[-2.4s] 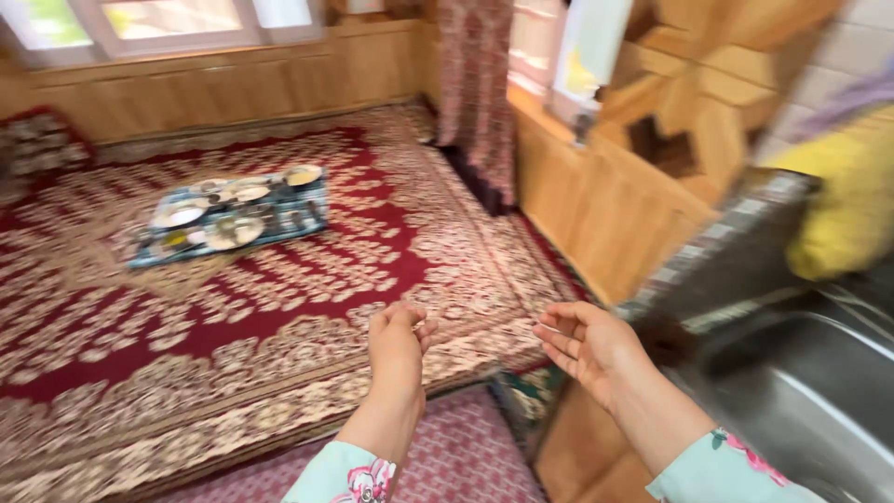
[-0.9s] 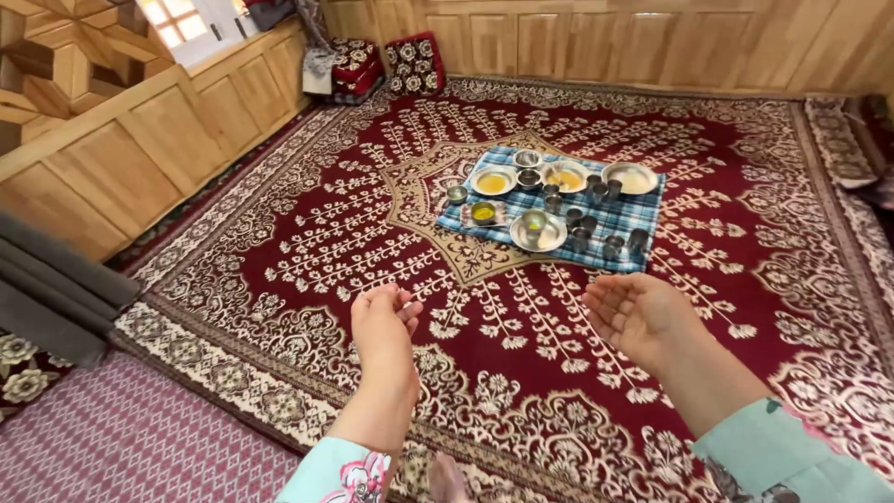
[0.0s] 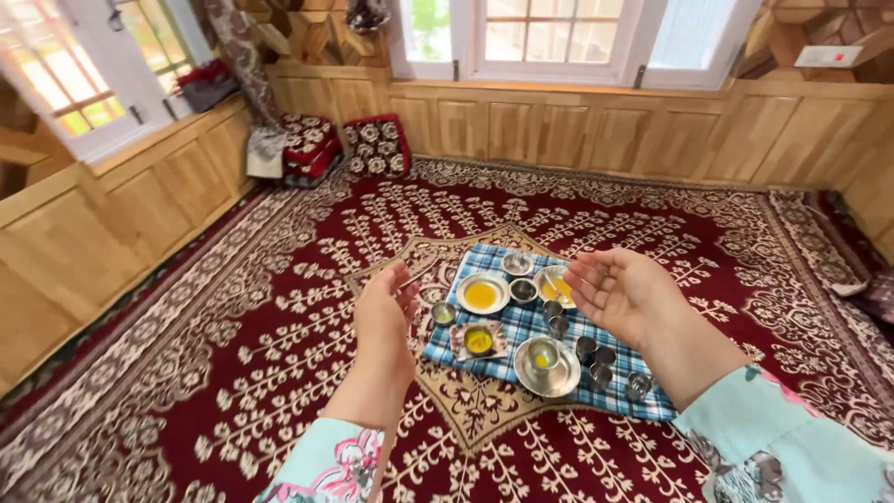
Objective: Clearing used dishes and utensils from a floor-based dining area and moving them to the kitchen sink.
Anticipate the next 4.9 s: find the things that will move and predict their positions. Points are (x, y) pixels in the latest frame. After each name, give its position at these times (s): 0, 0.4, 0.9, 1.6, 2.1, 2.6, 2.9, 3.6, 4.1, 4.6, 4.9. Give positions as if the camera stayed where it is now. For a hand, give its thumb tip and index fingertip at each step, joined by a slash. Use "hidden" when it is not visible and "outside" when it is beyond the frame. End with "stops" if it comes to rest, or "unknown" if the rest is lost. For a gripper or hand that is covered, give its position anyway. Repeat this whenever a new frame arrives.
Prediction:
small steel bowl: (443, 313) (443, 313) (443, 313) (443, 313) (443, 313) (443, 313) (443, 313) (441, 314) (469, 286) (523, 221) (553, 186)
footed engraved silver bowl: (543, 358) (543, 358) (543, 358) (543, 358) (543, 358) (543, 358) (543, 358) (548, 359) (554, 310) (596, 237) (631, 212)
left hand: (389, 273)/(402, 261) (437, 188)/(448, 190) (448, 150)/(453, 152) (480, 154)/(483, 158) (487, 216)/(488, 222) (449, 327)/(448, 332) (426, 350)/(424, 360) (436, 329)/(435, 333) (459, 305)/(455, 309) (514, 241)/(508, 247) (544, 202)/(532, 206)
right hand: (601, 255)/(583, 260) (604, 191)/(591, 193) (588, 144)/(577, 146) (584, 144)/(576, 148) (594, 234)/(584, 238) (551, 358)/(550, 365) (524, 379)/(523, 384) (550, 384)/(554, 394) (557, 332)/(557, 335) (597, 256)/(594, 261) (627, 235)/(625, 243)

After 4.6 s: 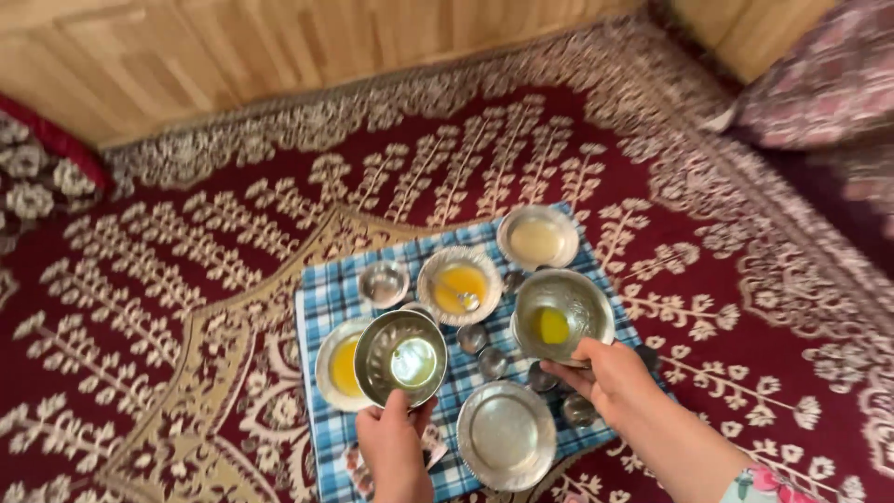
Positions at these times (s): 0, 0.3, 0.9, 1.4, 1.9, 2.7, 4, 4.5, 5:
small steel bowl: (401, 358) (480, 363) hidden hidden hidden hidden hidden hidden hidden
footed engraved silver bowl: (562, 319) (737, 363) hidden hidden hidden hidden hidden hidden hidden
left hand: (400, 390)/(393, 403) (461, 386)/(424, 380) unknown
right hand: (576, 353)/(564, 348) (726, 410)/(701, 402) unknown

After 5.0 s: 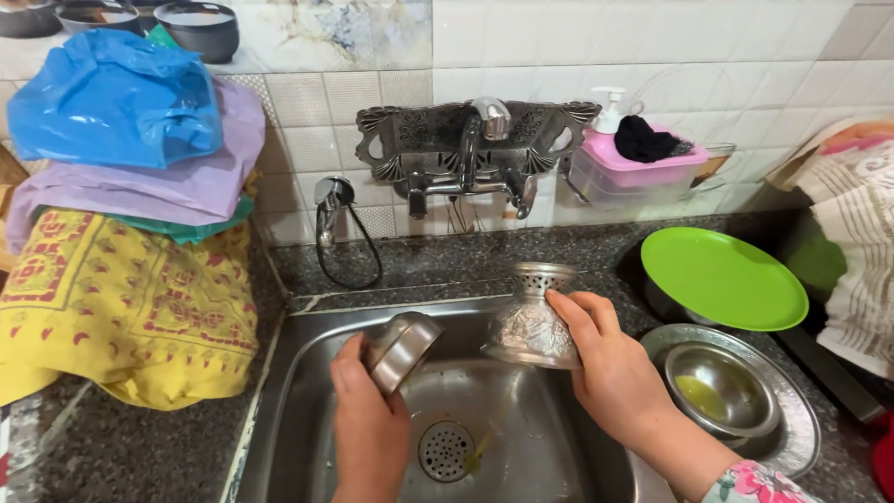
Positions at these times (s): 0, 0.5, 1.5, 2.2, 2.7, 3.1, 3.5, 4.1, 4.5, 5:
small steel bowl: (402, 354) (463, 383) (644, 405) (532, 375) (446, 366) (430, 373) (477, 374) (582, 321) (617, 295) (627, 302)
footed engraved silver bowl: (536, 324) (586, 344) (662, 381) (529, 342) (436, 326) (421, 331) (475, 339) (596, 304) (612, 272) (611, 284)
wide-rimmed steel bowl: (719, 390) (719, 390) (719, 390) (680, 366) (479, 429) (474, 404) (584, 320) (612, 313) (635, 307) (635, 307)
left hand: (392, 390)/(359, 334) (448, 402)/(436, 394) (630, 397)/(617, 397) (510, 383)/(514, 374) (424, 379)/(427, 374) (414, 385)/(423, 381) (452, 386)/(450, 383) (562, 314)/(538, 326) (588, 298)/(574, 301) (577, 299)/(578, 302)
right hand: (585, 360)/(559, 294) (610, 374)/(604, 350) (716, 384)/(705, 382) (694, 411)/(704, 396) (513, 400)/(507, 443) (499, 388)/(489, 417) (581, 346)/(598, 337) (628, 324)/(632, 302) (645, 299)/(645, 263) (636, 294)/(633, 291)

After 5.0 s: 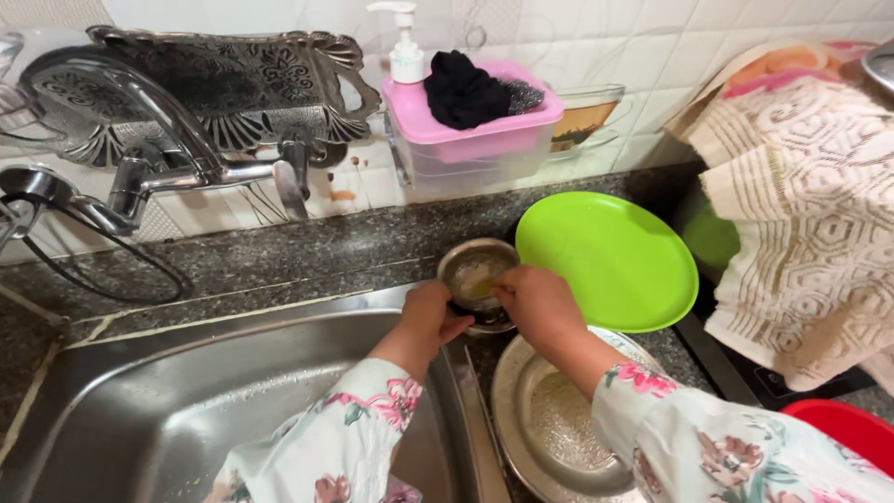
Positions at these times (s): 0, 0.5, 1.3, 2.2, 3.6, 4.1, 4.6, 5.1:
footed engraved silver bowl: (479, 274) (478, 297) hidden hidden hidden hidden hidden hidden
left hand: (446, 290)/(451, 291) (382, 335)/(387, 336) outside unknown
right hand: (498, 293)/(497, 287) (464, 316)/(474, 283) unknown

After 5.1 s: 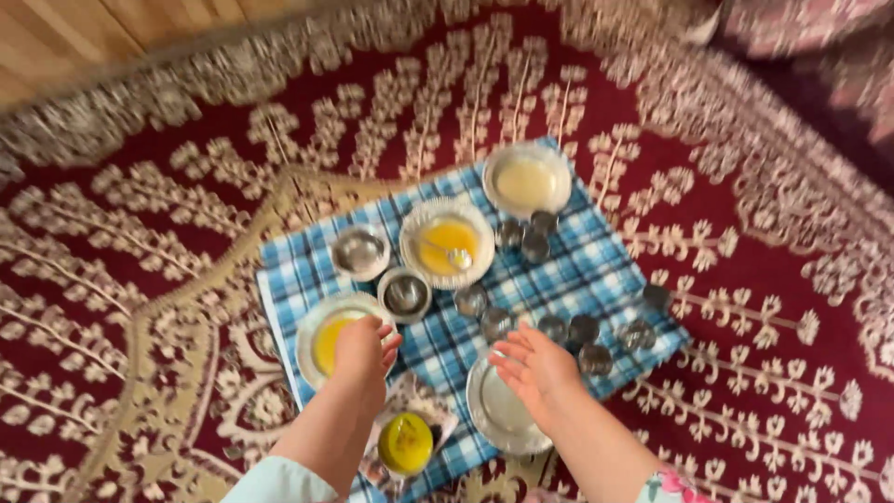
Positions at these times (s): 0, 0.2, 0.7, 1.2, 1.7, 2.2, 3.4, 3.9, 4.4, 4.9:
beaded silver plate with yellow residue: (339, 340) (339, 340) (339, 340) (348, 340) (317, 354) (356, 313) hidden hidden hidden hidden
beaded silver plate: (511, 401) (511, 401) (511, 401) (527, 386) (515, 393) (584, 352) hidden hidden hidden hidden
left hand: (376, 321)/(379, 318) (375, 363)/(379, 359) (335, 381)/(319, 402) (324, 391)/(319, 385) (301, 414)/(294, 410) (340, 392)/(324, 382) outside unknown
right hand: (529, 322)/(510, 334) (533, 368)/(511, 377) (517, 433)/(505, 451) (517, 439)/(523, 432) (521, 457)/(525, 449) (602, 434)/(611, 417) unknown

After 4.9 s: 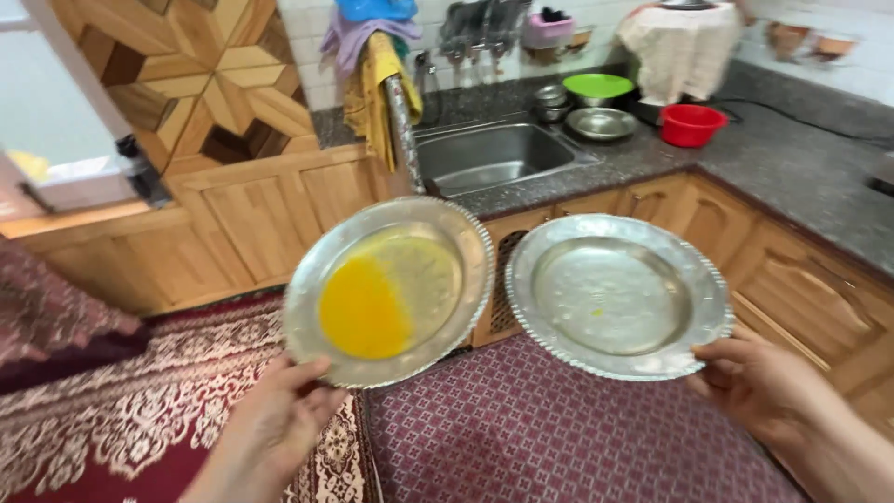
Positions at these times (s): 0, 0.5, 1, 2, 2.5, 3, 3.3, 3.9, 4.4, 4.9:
beaded silver plate with yellow residue: (390, 291) (506, 239) (505, 194) (472, 161) (462, 164) (467, 149) (467, 155) (487, 162) (576, 155) (601, 149)
beaded silver plate: (617, 296) (591, 221) (578, 186) (580, 127) (577, 115) (574, 121) (577, 115) (580, 110) (635, 148) (615, 119)
left hand: (324, 362)/(321, 347) (471, 287)/(455, 282) (484, 224)/(463, 230) (461, 183)/(449, 185) (449, 179)/(442, 176) (458, 166)/(449, 153) (456, 169)/(453, 160) (474, 179)/(470, 177) (559, 171)/(552, 171) (584, 147)/(579, 148)

